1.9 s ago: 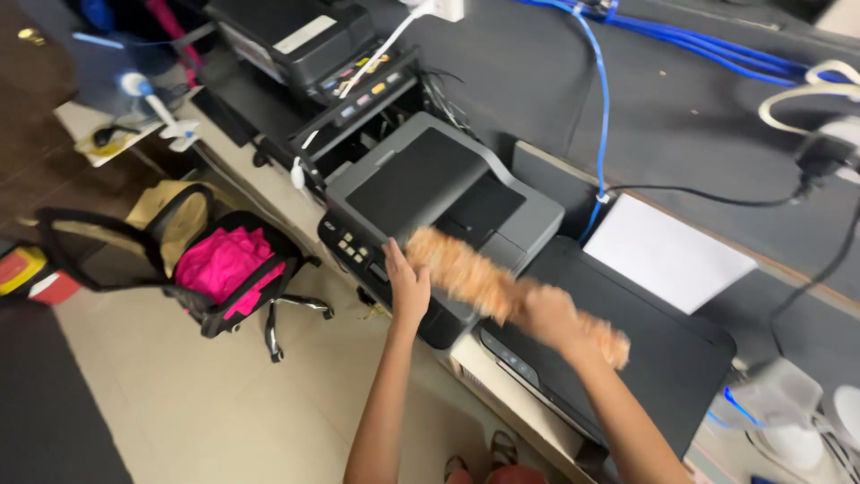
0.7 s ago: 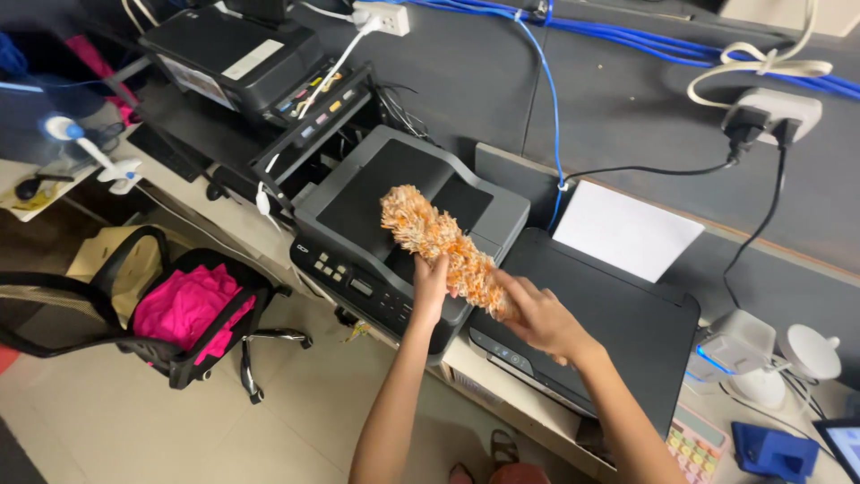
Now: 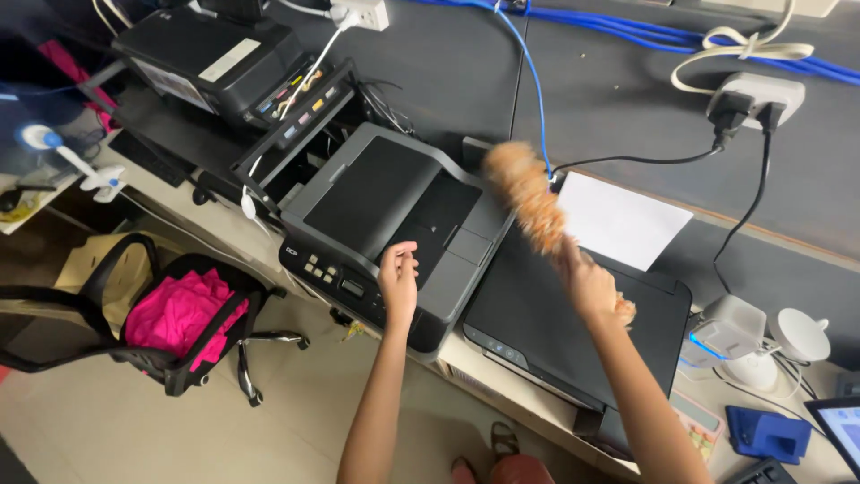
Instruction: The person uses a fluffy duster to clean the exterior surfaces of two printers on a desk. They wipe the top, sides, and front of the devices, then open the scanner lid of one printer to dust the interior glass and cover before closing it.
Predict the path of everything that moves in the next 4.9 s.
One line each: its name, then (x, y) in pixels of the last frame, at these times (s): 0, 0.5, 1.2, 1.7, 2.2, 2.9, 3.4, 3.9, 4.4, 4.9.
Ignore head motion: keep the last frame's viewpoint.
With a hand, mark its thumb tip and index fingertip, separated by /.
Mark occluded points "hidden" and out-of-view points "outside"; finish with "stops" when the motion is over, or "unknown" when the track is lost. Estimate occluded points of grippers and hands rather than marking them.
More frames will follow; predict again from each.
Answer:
orange and white fluffy duster: (554, 231) (486, 249) (431, 183) (386, 237) (339, 358) (361, 348) (446, 382) (448, 362) (436, 312) (429, 161)
gray printer scanner lid: (396, 215) (396, 215) (396, 215) (396, 215) (396, 215) (396, 215) (396, 215) (396, 215) (406, 208) (393, 119)
left hand: (409, 251)/(413, 246) (362, 267)/(345, 254) (339, 270)/(309, 265) (318, 284)/(301, 279) (281, 305)/(263, 294) (309, 313)/(314, 304) (344, 311)/(352, 305) (371, 250)/(379, 258) (376, 254)/(380, 247) (388, 145)/(371, 118)
right hand: (557, 270)/(562, 251) (520, 251)/(517, 236) (444, 218)/(440, 207) (426, 261)/(419, 248) (370, 366)/(351, 344) (389, 376)/(382, 352) (479, 420)/(479, 401) (476, 407)/(482, 388) (468, 366)/(478, 344) (496, 196)/(488, 177)

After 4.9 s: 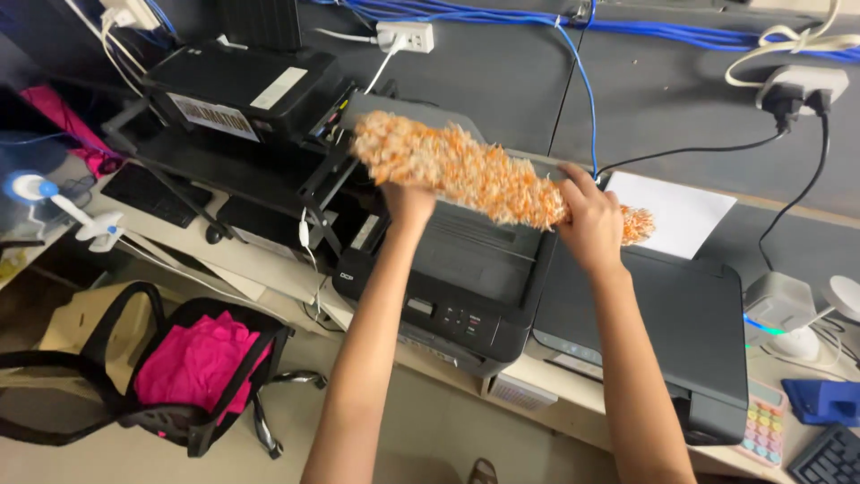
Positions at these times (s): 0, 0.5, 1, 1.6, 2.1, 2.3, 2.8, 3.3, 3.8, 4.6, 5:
orange and white fluffy duster: (494, 183) (492, 169) (493, 167) (502, 250) (467, 205) (469, 204) (457, 204) (591, 237) (593, 276) (503, 269) (453, 250)
gray printer scanner lid: (457, 145) (455, 129) (456, 124) (445, 139) (443, 150) stops
left hand: (437, 171)/(420, 146) (456, 147)/(440, 112) (457, 152)/(439, 113) (422, 164)/(434, 133) (374, 165)/(382, 135) (358, 166)/(345, 131) (372, 185)/(346, 141) (465, 223)/(444, 187) (471, 214)/(459, 186) (433, 247)/(430, 231) (390, 252)/(383, 232)
right hand: (566, 212)/(559, 194) (561, 192)/(553, 171) (558, 191)/(555, 173) (560, 280)/(556, 253) (488, 227)/(485, 203) (483, 216)/(476, 198) (480, 225)/(483, 201) (609, 243)/(608, 232) (609, 297)/(607, 278) (528, 290)/(525, 273) (482, 269)/(475, 251)

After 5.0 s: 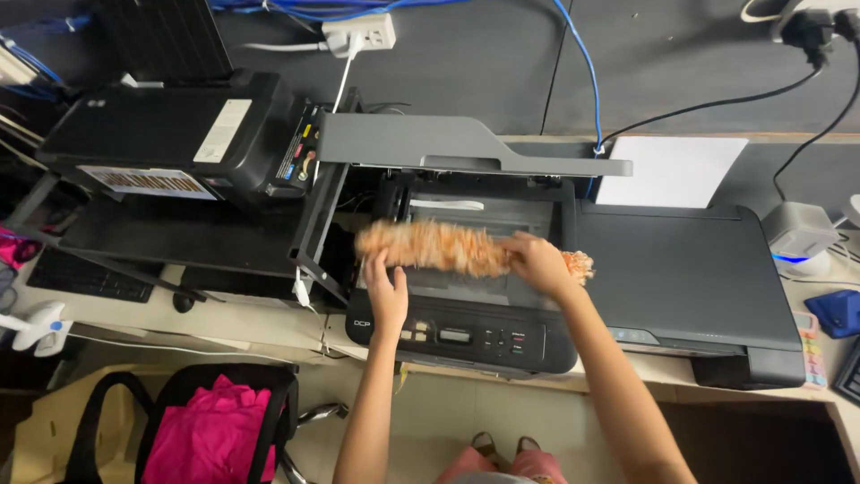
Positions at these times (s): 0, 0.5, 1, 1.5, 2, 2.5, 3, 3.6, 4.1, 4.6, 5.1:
orange and white fluffy duster: (470, 251) (472, 229) (480, 259) (479, 243) (461, 220) (453, 278) (494, 278) (492, 311) (500, 294) (500, 275) (589, 343)
left hand: (399, 269)/(385, 249) (394, 282)/(365, 262) (399, 253)/(391, 234) (417, 216)/(406, 194) (414, 245)/(393, 222) (384, 303)/(345, 282) (386, 320)/(355, 299) (408, 314)/(390, 293) (433, 291)/(405, 278) (449, 237)/(442, 214) (495, 282)/(490, 260)
right hand: (507, 265)/(495, 247) (492, 244)/(475, 228) (502, 273)/(484, 258) (484, 259)/(479, 239) (479, 234)/(469, 216) (490, 282)/(468, 269) (526, 299)/(512, 277) (530, 331)/(509, 309) (535, 315)/(516, 289) (513, 311)/(514, 284) (638, 366)/(618, 342)

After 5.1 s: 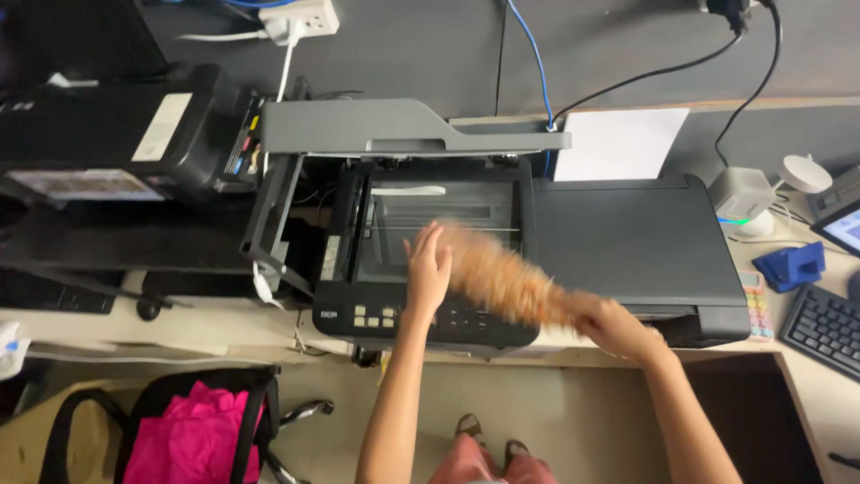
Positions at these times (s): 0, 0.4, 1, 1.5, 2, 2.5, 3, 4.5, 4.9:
orange and white fluffy duster: (537, 294) (499, 321) (431, 320) (395, 349) (504, 389) (517, 370) (400, 382) (415, 289) (474, 170)
left hand: (447, 247)/(440, 227) (410, 296)/(386, 277) (363, 376)/(337, 360) (356, 331)/(331, 310) (471, 332)/(480, 315) (447, 327)/(447, 310) (351, 336)/(330, 308) (331, 222)/(317, 192) (365, 136)/(345, 91)
right hand: (583, 310)/(563, 290) (547, 332)/(527, 316) (469, 359)/(457, 337) (423, 396)/(420, 368) (506, 454)/(517, 425) (524, 429)/(530, 396) (432, 418)/(432, 388) (435, 301)/(426, 275) (507, 242)/(511, 207)

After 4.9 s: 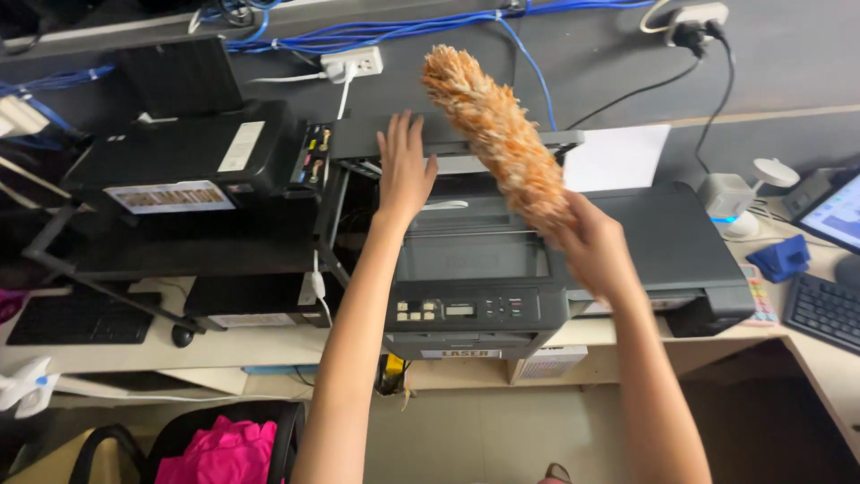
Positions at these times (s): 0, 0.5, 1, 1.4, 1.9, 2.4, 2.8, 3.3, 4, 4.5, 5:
orange and white fluffy duster: (527, 168) (490, 248) (475, 255) (516, 246) (503, 272) (502, 285) (504, 299) (502, 313) (489, 278) (478, 239) (496, 235)
gray printer scanner lid: (454, 142) (454, 150) (455, 162) (456, 192) (451, 211) (456, 221) (458, 229) (462, 239) (465, 228) stops
left hand: (429, 156)/(416, 121) (406, 122)/(423, 113) (413, 157)/(418, 131) (433, 214)/(433, 173) (431, 251)/(431, 216) (433, 267)/(433, 226) (436, 280)/(437, 248) (438, 299)/(443, 275) (448, 300)/(442, 277) (400, 273)/(387, 256) (444, 253)/(434, 237)
right hand: (558, 222)/(558, 196) (507, 299)/(508, 276) (503, 313)/(502, 286) (525, 320)/(533, 292) (516, 341)/(521, 316) (517, 353)/(526, 326) (517, 366)/(525, 337) (518, 373)/(525, 345) (511, 326)/(515, 300) (498, 271)/(491, 251) (535, 241)/(524, 226)

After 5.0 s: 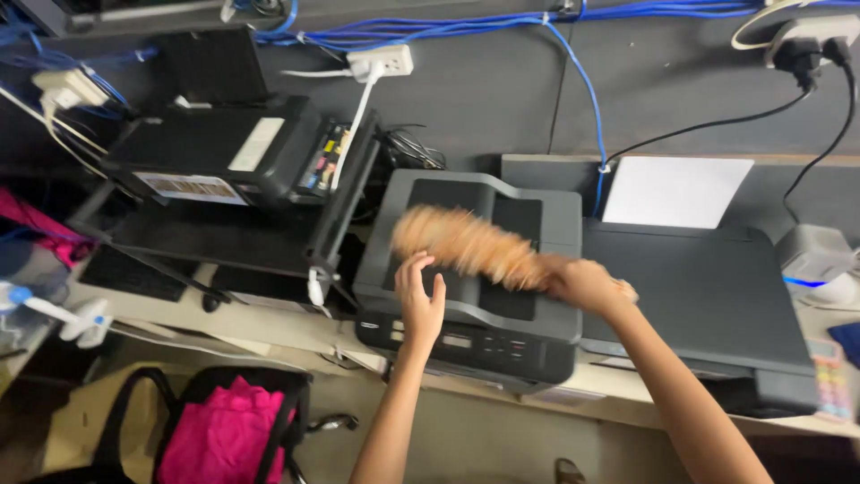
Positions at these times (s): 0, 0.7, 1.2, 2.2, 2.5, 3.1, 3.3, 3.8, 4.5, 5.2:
orange and white fluffy duster: (508, 258) (635, 295) (699, 347) (531, 382) (497, 380) (526, 441) (533, 434) (549, 437) (533, 411) (454, 391)
left hand: (439, 275)/(430, 257) (600, 284)/(604, 279) (684, 335)/(686, 332) (480, 416)/(482, 412) (450, 426)/(453, 421) (446, 372)/(444, 357) (461, 351)/(445, 336) (449, 355)/(445, 341) (443, 356)/(430, 345) (413, 373)/(416, 368)
right hand: (550, 272)/(542, 254) (672, 339)/(668, 314) (709, 398)/(711, 374) (583, 415)/(559, 389) (538, 392)/(515, 377) (549, 460)/(538, 437) (566, 473)/(560, 446) outside/(582, 466) (556, 439)/(540, 415) (476, 420)/(467, 390)

